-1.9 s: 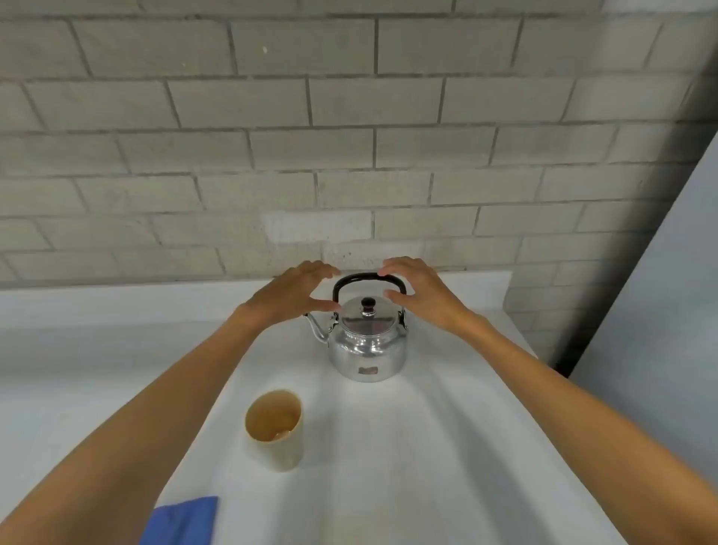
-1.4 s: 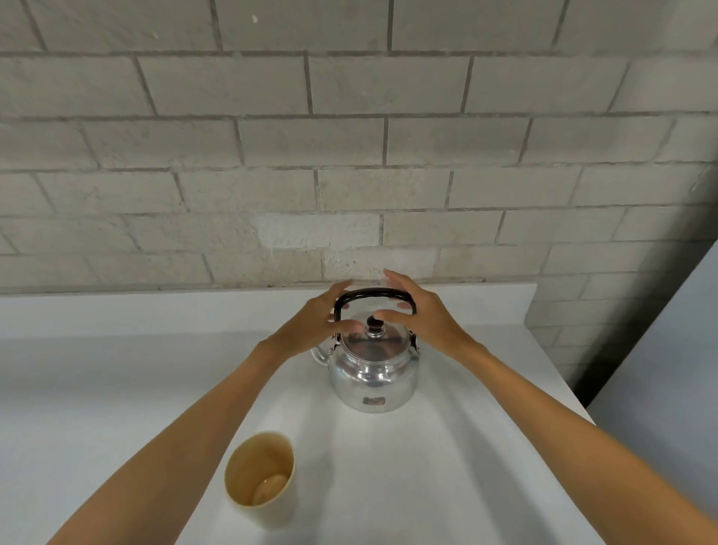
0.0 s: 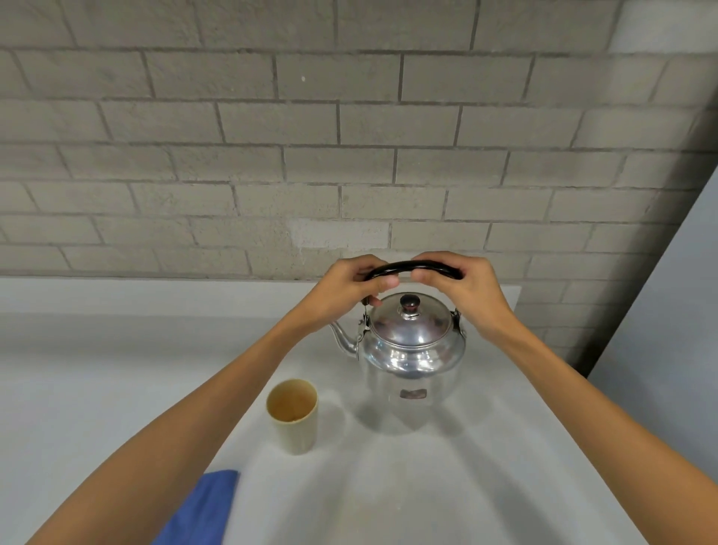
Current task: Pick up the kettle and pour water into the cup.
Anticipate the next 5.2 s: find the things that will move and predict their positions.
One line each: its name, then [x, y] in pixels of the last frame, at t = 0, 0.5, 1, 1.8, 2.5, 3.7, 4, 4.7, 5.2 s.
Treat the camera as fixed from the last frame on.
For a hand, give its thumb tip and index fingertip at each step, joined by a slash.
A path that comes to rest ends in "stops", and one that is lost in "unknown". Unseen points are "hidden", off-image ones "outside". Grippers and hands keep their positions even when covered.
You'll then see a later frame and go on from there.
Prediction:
silver kettle with black handle: [411, 354] [401, 402] [398, 411] [416, 401] [420, 392] [430, 385] [430, 385] [425, 390] [397, 396]
left hand: [396, 280]/[397, 277] [335, 367]/[322, 311] [312, 445]/[277, 368] [313, 439]/[291, 382] [312, 441]/[292, 383] [312, 440]/[292, 384] [312, 441]/[292, 384] [311, 444]/[287, 378] [296, 355]/[294, 322]
right hand: [413, 272]/[411, 259] [384, 317]/[381, 300] [366, 331]/[363, 317] [370, 328]/[366, 313] [365, 322]/[362, 306] [368, 318]/[364, 302] [367, 315]/[365, 300] [376, 314]/[373, 299] [395, 309]/[393, 297]

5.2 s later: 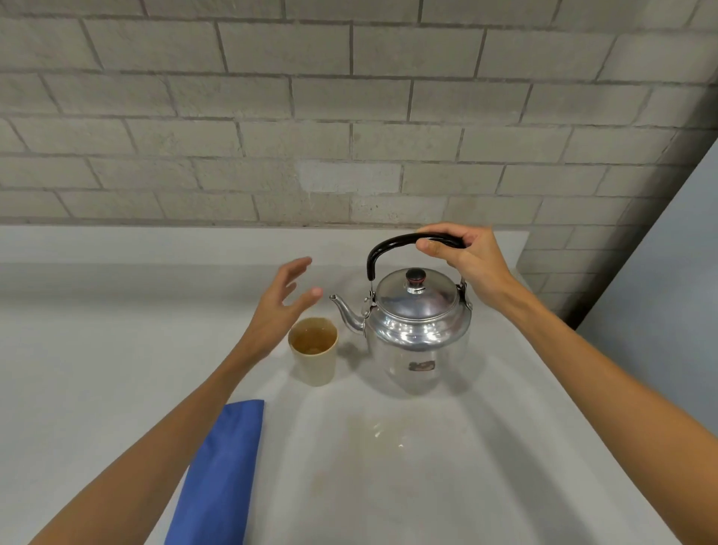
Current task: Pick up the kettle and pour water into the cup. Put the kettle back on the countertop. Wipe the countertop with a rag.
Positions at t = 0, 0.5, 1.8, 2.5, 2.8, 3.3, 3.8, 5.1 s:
silver kettle with black handle: [417, 328] [406, 312] [392, 282] stops
folded blue rag: [222, 478] [222, 478] [222, 478] [222, 478] [222, 478] [222, 478] [236, 464] [324, 482]
left hand: [321, 289]/[315, 260] [393, 243]/[393, 242] [392, 227]/[371, 212] [369, 301]/[360, 281] [340, 358]/[335, 347] [252, 442]/[251, 443] [219, 510]/[167, 488] [294, 512]/[297, 459]
right hand: [418, 244]/[417, 232] [415, 244]/[413, 235] [404, 235]/[410, 208] [414, 282]/[411, 273] [377, 340]/[377, 344] [280, 413]/[278, 409] [238, 415]/[261, 386] [303, 461]/[310, 417]

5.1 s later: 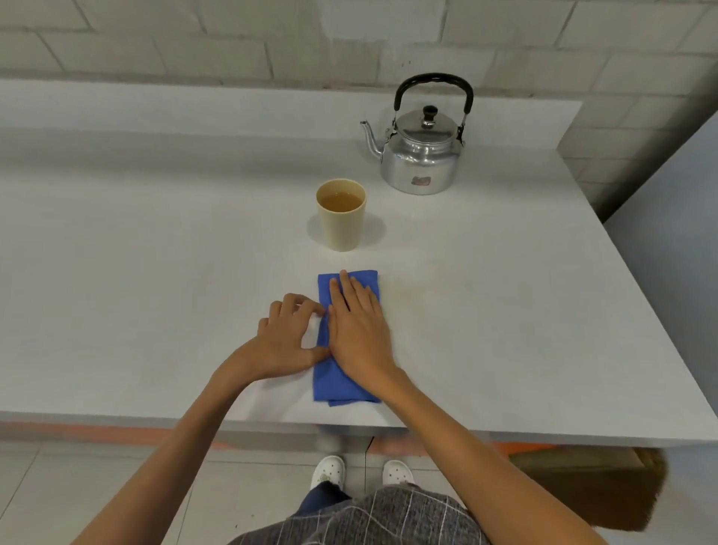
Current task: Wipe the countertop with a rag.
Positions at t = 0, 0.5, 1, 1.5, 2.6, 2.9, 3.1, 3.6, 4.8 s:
folded blue rag: [348, 337] [441, 317] [406, 344] [498, 293] [461, 358] [483, 305] [433, 294] [430, 394] [258, 315]
left hand: [327, 345]/[327, 307] [338, 329]/[326, 286] [335, 330]/[323, 287] [337, 331]/[325, 288] [335, 331]/[325, 291] [336, 332]/[325, 291] [336, 332]/[324, 291] [330, 330]/[324, 292] [253, 321]/[242, 289]
right hand: [332, 309]/[338, 273] [423, 288]/[427, 259] [379, 319]/[380, 282] [476, 268]/[484, 240] [437, 329]/[437, 289] [466, 277]/[470, 249] [415, 268]/[418, 240] [406, 365]/[397, 324] [266, 261]/[255, 257]

